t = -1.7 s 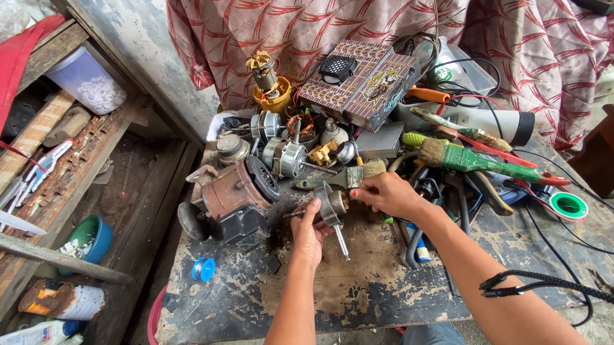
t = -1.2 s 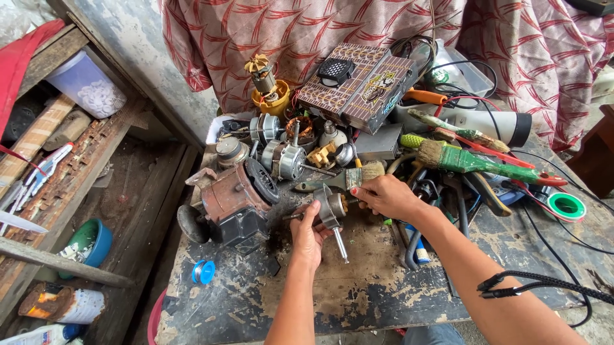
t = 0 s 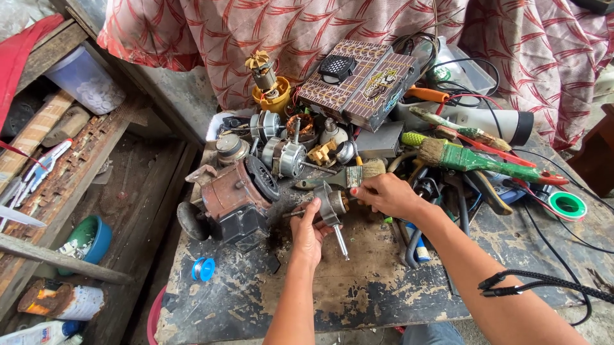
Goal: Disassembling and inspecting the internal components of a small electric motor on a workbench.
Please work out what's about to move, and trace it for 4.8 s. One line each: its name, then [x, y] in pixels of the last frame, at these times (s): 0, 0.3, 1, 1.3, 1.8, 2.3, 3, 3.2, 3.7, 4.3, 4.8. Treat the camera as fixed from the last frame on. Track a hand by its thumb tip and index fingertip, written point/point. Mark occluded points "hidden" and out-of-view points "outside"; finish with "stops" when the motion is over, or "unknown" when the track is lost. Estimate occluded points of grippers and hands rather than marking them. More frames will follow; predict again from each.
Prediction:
right hand: [354, 190]/[359, 202] [352, 199]/[358, 205] [355, 194]/[359, 205] [351, 201]/[355, 199] [349, 201]/[353, 199] [350, 202]/[352, 199] [351, 203]/[357, 202] [352, 191]/[359, 208] [353, 194]/[359, 208] stops

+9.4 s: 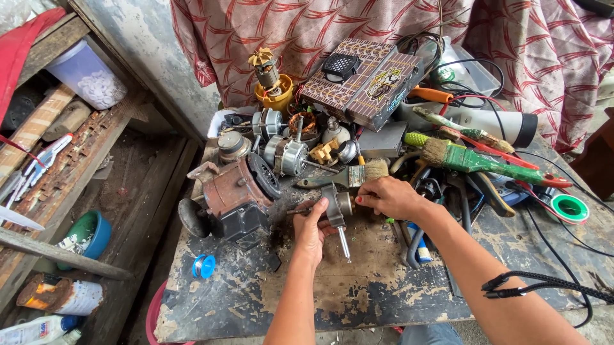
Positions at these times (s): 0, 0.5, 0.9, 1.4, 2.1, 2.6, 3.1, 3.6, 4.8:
left hand: [327, 198]/[315, 203] [327, 199]/[314, 204] [324, 199]/[314, 204] [327, 198]/[315, 203] [327, 197]/[329, 202] stops

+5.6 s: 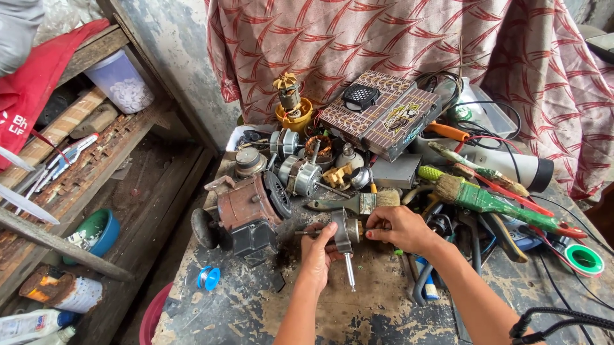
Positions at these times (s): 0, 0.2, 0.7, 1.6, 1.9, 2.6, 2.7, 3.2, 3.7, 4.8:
left hand: [338, 224]/[339, 228] [337, 223]/[334, 227] [339, 224]/[337, 227] [339, 225]/[338, 228] [339, 224]/[340, 228] [338, 222]/[324, 225] stops
right hand: [367, 235]/[370, 231] [367, 223]/[376, 242] [367, 227]/[380, 240] [367, 235]/[370, 232] [369, 224]/[383, 240] [365, 232]/[366, 225] stops

